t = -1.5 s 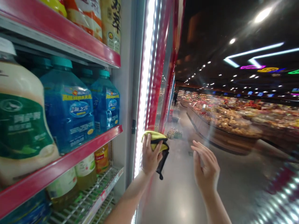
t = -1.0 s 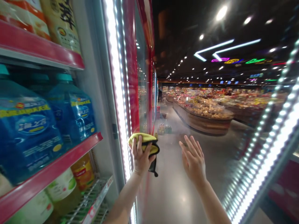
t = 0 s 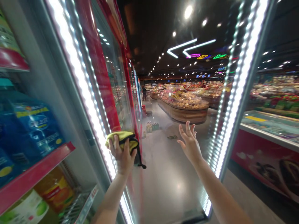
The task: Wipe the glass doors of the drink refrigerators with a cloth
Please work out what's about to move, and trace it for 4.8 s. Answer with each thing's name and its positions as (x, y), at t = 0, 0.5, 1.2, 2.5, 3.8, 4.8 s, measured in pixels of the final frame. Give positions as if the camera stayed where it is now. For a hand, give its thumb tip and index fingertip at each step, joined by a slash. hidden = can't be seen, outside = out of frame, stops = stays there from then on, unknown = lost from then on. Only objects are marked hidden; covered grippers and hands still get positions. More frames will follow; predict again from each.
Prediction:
yellow and black cleaning cloth: (122, 142) (137, 139) (173, 132) (191, 127) (201, 125) (181, 139)
glass refrigerator door with LED strips: (159, 115) (158, 114) (155, 115) (159, 110) (176, 112) (169, 115)
left hand: (134, 148)/(130, 137) (147, 143)/(146, 134) (177, 141)/(178, 132) (194, 135)/(199, 129) (203, 132)/(209, 127) (185, 146)/(188, 142)
right hand: (179, 140)/(180, 126) (182, 137)/(178, 123) (195, 137)/(188, 127) (211, 140)/(204, 132) (228, 134)/(219, 131) (219, 138)/(211, 135)

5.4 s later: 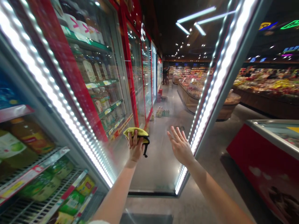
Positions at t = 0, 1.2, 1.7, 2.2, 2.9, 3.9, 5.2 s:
yellow and black cleaning cloth: (136, 136) (119, 136) (94, 126) (94, 134) (90, 153) (102, 148) (146, 149)
glass refrigerator door with LED strips: (135, 103) (137, 103) (137, 106) (138, 105) (133, 113) (151, 147) (142, 137)
left hand: (144, 142)/(146, 136) (118, 142)/(121, 140) (103, 136)/(101, 129) (101, 143)/(99, 135) (95, 157)/(95, 149) (112, 149)/(108, 143) (150, 154)/(152, 149)
right hand: (174, 142)/(166, 132) (131, 139)/(121, 130) (134, 139)/(121, 130) (134, 138)/(120, 129) (133, 139)/(123, 132) (145, 152)/(138, 148) (169, 156)/(166, 150)

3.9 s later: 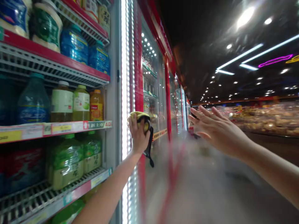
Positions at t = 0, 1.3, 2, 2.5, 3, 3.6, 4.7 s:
yellow and black cleaning cloth: (140, 122) (196, 131) (212, 105) (254, 97) (298, 99) outside (236, 136)
glass refrigerator door with LED strips: (208, 112) (190, 103) (182, 103) (177, 102) (182, 98) (179, 107) (191, 116)
left hand: (149, 128)/(147, 117) (205, 146)/(207, 131) (227, 115)/(227, 97) (268, 115)/(276, 92) outside outside (247, 158)/(255, 137)
right hand: (196, 129)/(187, 116) (251, 153)/(240, 129) (292, 152)/(271, 128) outside outside outside (273, 126)/(249, 110)

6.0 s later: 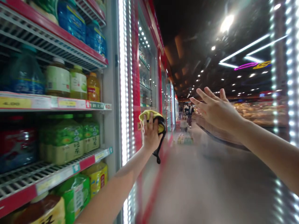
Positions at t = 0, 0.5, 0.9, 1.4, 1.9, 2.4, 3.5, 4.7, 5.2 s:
yellow and black cleaning cloth: (152, 123) (145, 127) (137, 135) (133, 146) (138, 141) (157, 135) (198, 125) (249, 152) (285, 102)
glass refrigerator door with LED strips: (206, 106) (201, 110) (194, 117) (194, 120) (197, 121) (194, 116) (173, 108) (180, 101) (190, 97)
left hand: (161, 130)/(158, 117) (153, 134)/(149, 121) (145, 138)/(139, 126) (141, 149)/(137, 138) (147, 147)/(145, 136) (165, 145)/(165, 135) (206, 137)/(207, 124) (260, 162)/(267, 163) (295, 114)/outside
right hand: (199, 108)/(191, 99) (184, 115)/(178, 104) (184, 116)/(179, 105) (181, 127)/(172, 117) (186, 128)/(173, 116) (198, 122)/(182, 115) (254, 110)/(229, 103) outside/(270, 99) outside

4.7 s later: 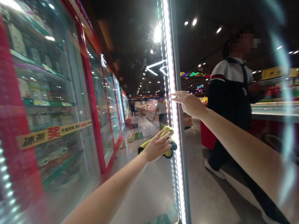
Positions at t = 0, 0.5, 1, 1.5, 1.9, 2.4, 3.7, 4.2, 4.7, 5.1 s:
yellow and black cleaning cloth: (162, 142) (175, 103) (166, 125) (163, 137) (143, 134) (127, 157) (13, 219) outside outside (21, 223)
glass refrigerator door with LED strips: (93, 103) (102, 98) (106, 113) (99, 116) (94, 114) (94, 118) (113, 124) (102, 131) (108, 134) (112, 131)
left hand: (167, 147)/(171, 146) (178, 110)/(184, 103) (169, 135)/(172, 125) (167, 145)/(170, 135) (151, 144)/(151, 132) (134, 163)/(136, 154) (48, 207)/(27, 199) (18, 201)/(3, 185) (43, 221)/(22, 215) (56, 215)/(43, 205)
right hand: (181, 101)/(168, 100) (194, 81)/(180, 77) (179, 98)/(168, 90) (171, 112)/(163, 113) (170, 119)/(162, 121) (162, 121)/(154, 119) (122, 149)/(108, 138) (119, 149)/(101, 140) (120, 149)/(108, 138) (121, 148)/(108, 137)

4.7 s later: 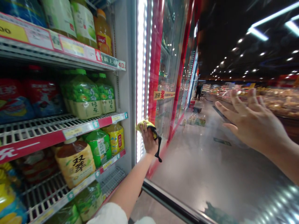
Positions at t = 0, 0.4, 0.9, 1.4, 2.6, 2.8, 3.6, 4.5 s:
yellow and black cleaning cloth: (147, 130) (152, 131) (177, 132) (199, 139) (280, 163) (263, 174) (236, 186) (199, 170)
glass refrigerator door with LED strips: (217, 100) (221, 97) (224, 92) (212, 89) (226, 95) (226, 98) (216, 104) (212, 104)
left hand: (157, 136)/(152, 127) (162, 137)/(159, 129) (185, 141)/(185, 135) (204, 149)/(209, 143) (285, 175)/outside (272, 180)/(285, 184) (243, 187)/(258, 196) (199, 171)/(205, 171)
right hand: (223, 120)/(217, 104) (223, 120)/(217, 103) (252, 127)/(237, 113) (285, 137)/(262, 126) outside outside outside/(295, 173) (239, 165)/(227, 156)

